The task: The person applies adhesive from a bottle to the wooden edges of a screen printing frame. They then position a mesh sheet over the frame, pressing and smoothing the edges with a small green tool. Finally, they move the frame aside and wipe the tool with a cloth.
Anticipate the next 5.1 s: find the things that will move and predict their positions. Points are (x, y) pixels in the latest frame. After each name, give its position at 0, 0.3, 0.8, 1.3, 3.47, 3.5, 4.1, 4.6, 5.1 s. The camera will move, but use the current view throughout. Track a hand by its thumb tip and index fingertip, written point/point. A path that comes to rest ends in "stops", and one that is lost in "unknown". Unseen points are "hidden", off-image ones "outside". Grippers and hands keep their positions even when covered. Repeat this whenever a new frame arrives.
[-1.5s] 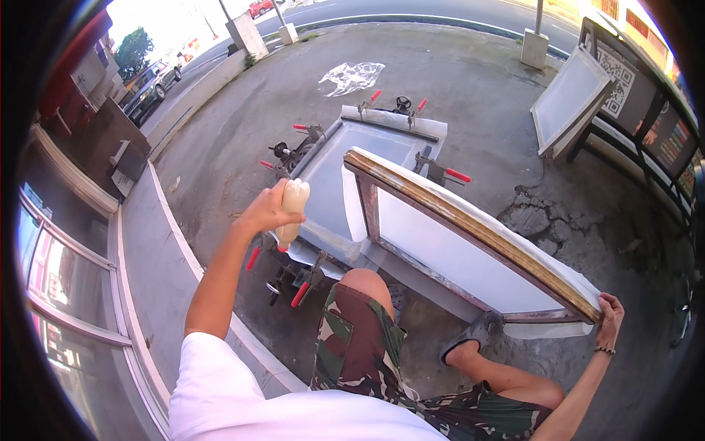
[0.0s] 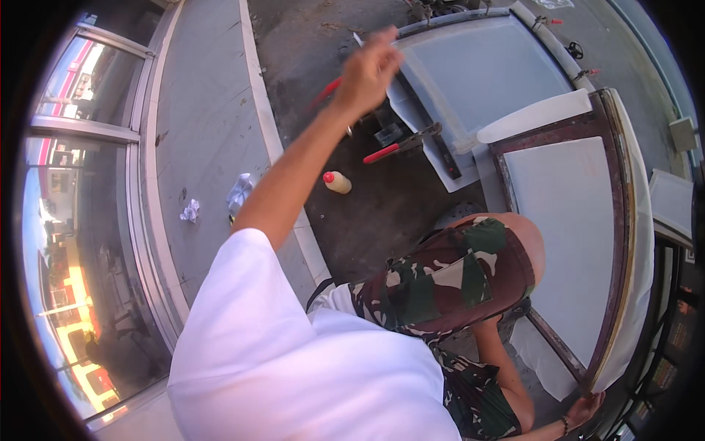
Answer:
plastic glue bottle with red cap: (337, 182) (337, 182) (337, 182) (337, 182) (337, 182) (337, 182) (337, 182) (337, 182) (297, 138)
small green scraper: (388, 135) (388, 135) (388, 135) (388, 135) (563, 127) (522, 100) (375, 134) (388, 136) hidden
wooden screen frame with white mesh: (567, 243) (569, 241) (582, 244) (566, 245) (566, 257) (565, 252) (558, 233) (554, 237) (555, 242)
left hand: (402, 59)/(397, 44) (244, 97)/(237, 106) (278, 274)/(272, 274) (382, 154)/(379, 154) (567, 175)/(568, 133) (534, 124)/(525, 88) (372, 136)/(368, 126) (308, 193)/(311, 170) (276, 126)/(294, 119)
right hand: (598, 397)/(604, 389) (600, 392)/(607, 387) (607, 389)/(614, 381) (605, 395)/(610, 388) (599, 380)/(593, 381) (600, 380)/(593, 381) (599, 390)/(594, 393) (600, 389)/(593, 392) (599, 382)/(595, 384)

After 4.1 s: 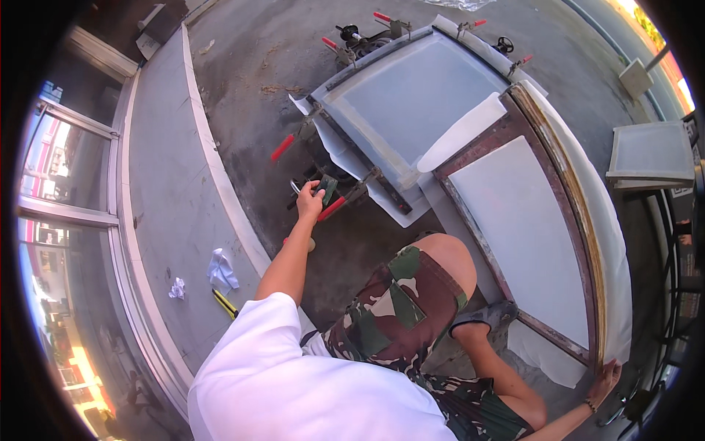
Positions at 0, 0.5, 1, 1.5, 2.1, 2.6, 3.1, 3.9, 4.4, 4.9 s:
plastic glue bottle with red cap: (307, 244) (307, 244) (247, 215) (657, 284) (642, 329) (636, 340) (637, 340) (638, 336) (645, 323) (647, 314)
wooden screen frame with white mesh: (527, 232) (525, 236) (521, 243) (548, 272) (563, 309) (563, 306) (564, 308) (562, 309) (562, 301) (556, 289)
left hand: (323, 192)/(317, 183) (277, 257)/(276, 235) (230, 204)/(247, 193) (647, 302)/(673, 267) (638, 372)/(657, 340) (632, 380)/(649, 352) (633, 378)/(649, 352) (636, 370)/(651, 351) (640, 368)/(658, 340) (645, 362)/(663, 331)
right hand: (615, 362)/(611, 366) (617, 360)/(611, 366) (612, 355)/(608, 358) (612, 345)/(608, 347) (614, 346)/(610, 344) (607, 345)/(609, 337) (605, 346)/(609, 340) (609, 343)/(610, 336) (613, 343)/(609, 343) (613, 343)/(606, 344)

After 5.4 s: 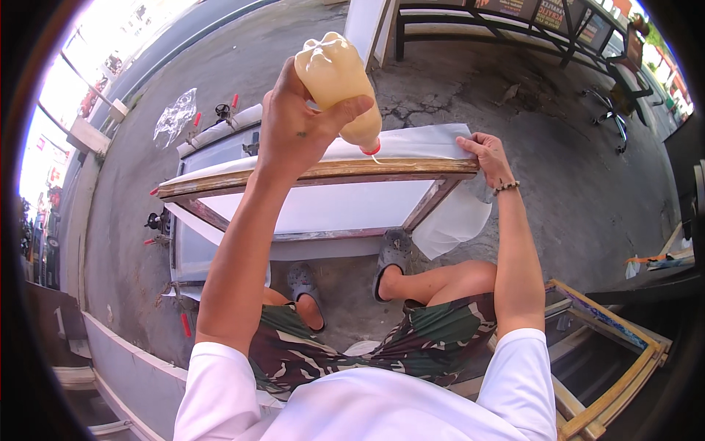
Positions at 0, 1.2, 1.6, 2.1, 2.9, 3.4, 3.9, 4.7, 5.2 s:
plastic glue bottle with red cap: (340, 93) (165, 147) (129, 169) (123, 215) (265, 378) (257, 376) stops
small green scraper: hidden hidden hidden hidden (228, 312) (228, 312) (228, 312) (210, 311) (196, 310)
wooden screen frame with white mesh: (322, 205) (319, 209) (312, 205) (312, 201) (342, 188) (363, 164) (362, 160) (361, 180) (343, 182)
left hand: (371, 99)/(336, 71) (190, 140)/(168, 122) (149, 160)/(126, 146) (153, 207)/(122, 202) (278, 368)/(270, 366) (268, 374)/(266, 368) (282, 353)/(275, 342) (235, 310)/(231, 313) (196, 314)/(200, 313)
right hand: (460, 139)/(464, 147) (468, 140)/(475, 148) (469, 140)/(479, 148) (471, 140)/(480, 148) (502, 123)/(498, 123) (504, 122)/(500, 117) (506, 120)/(503, 115) (523, 124)/(515, 122) (507, 133)/(505, 134)

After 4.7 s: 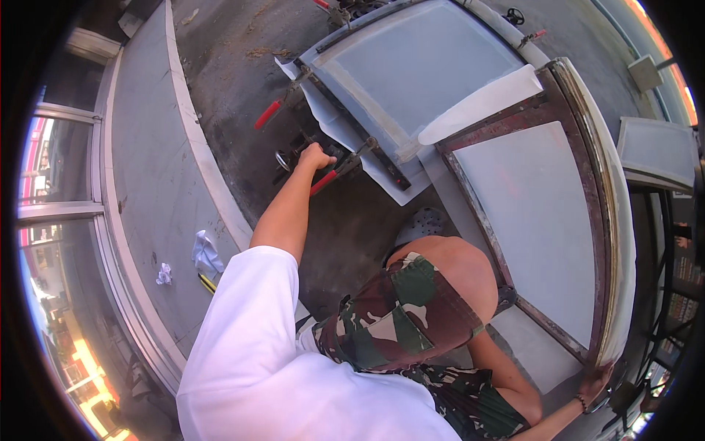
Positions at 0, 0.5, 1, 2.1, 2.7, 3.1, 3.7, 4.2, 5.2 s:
small green scraper: (326, 152) (323, 145) (644, 304) (554, 72) (557, 70) (523, 55) (576, 131) (579, 153) (597, 261)
wooden screen frame with white mesh: (534, 220) (536, 216) (538, 233) (520, 225) (522, 222) (523, 220) (527, 225) (528, 225) (544, 249)
left hand: (332, 160)/(322, 153) (314, 143)/(319, 147) (643, 291)/(653, 252) (553, 66)/(539, 32) (552, 56)/(536, 23) (523, 48)/(500, 19) (574, 108)/(556, 68) (578, 138)/(570, 103) (601, 256)/(602, 228)
right hand: (612, 366)/(612, 356) (607, 360)/(606, 358) (609, 349)/(607, 351) (602, 353)/(599, 355) (601, 352)/(599, 353) stops

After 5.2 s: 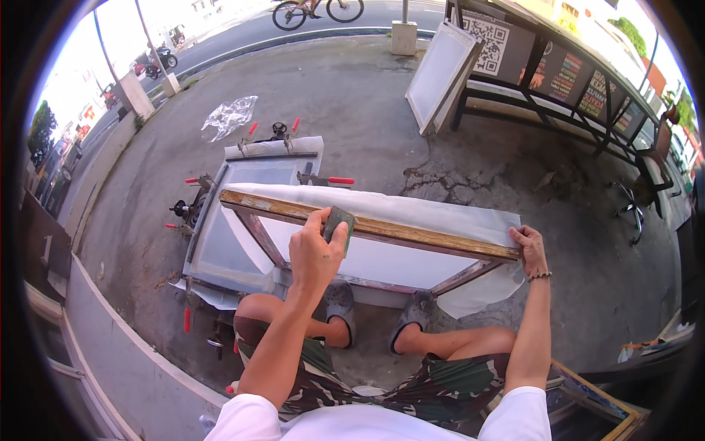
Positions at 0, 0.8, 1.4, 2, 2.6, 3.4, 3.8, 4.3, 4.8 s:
small green scraper: (339, 229) (402, 240) (512, 250) (500, 247) (508, 245) (501, 244) (456, 229) (389, 223) (397, 223)
wooden screen frame with white mesh: (369, 254) (389, 257) (407, 259) (409, 258) (399, 257) (392, 258) (388, 259) (384, 258) (372, 257)
left hand: (335, 225)/(323, 214) (403, 237)/(392, 225) (511, 254)/(501, 238) (504, 252)/(497, 239) (511, 253)/(503, 241) (492, 248)/(485, 234) (463, 235)/(453, 223) (405, 224)/(391, 212) (398, 228)/(386, 215)

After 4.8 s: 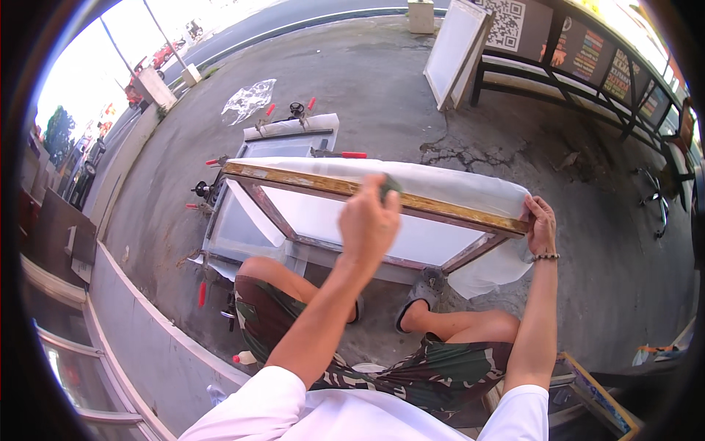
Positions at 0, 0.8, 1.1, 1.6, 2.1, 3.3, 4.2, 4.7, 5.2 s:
small green scraper: (389, 190) (231, 173) (227, 173) (237, 204) (244, 332) hidden hidden hidden hidden
wooden screen frame with white mesh: (374, 228) (367, 220) (367, 218) (374, 213) (382, 209) (349, 218) (365, 228) (377, 229) (379, 225)
left hand: (390, 195)/(379, 181) (226, 169)/(223, 162) (223, 172)/(221, 168) (238, 206)/(234, 201) (244, 331)/(240, 330) (254, 131)/(260, 139) (221, 192)/(226, 185) (216, 188)/(221, 184) (222, 179)/(219, 190)
right hand: (530, 197)/(529, 205) (536, 197)/(537, 208) (539, 197)/(540, 208) (547, 197)/(543, 200) (557, 194)/(552, 193) (532, 204)/(539, 197) (526, 262)/(529, 255) (546, 302)/(546, 302) (558, 213)/(535, 248)

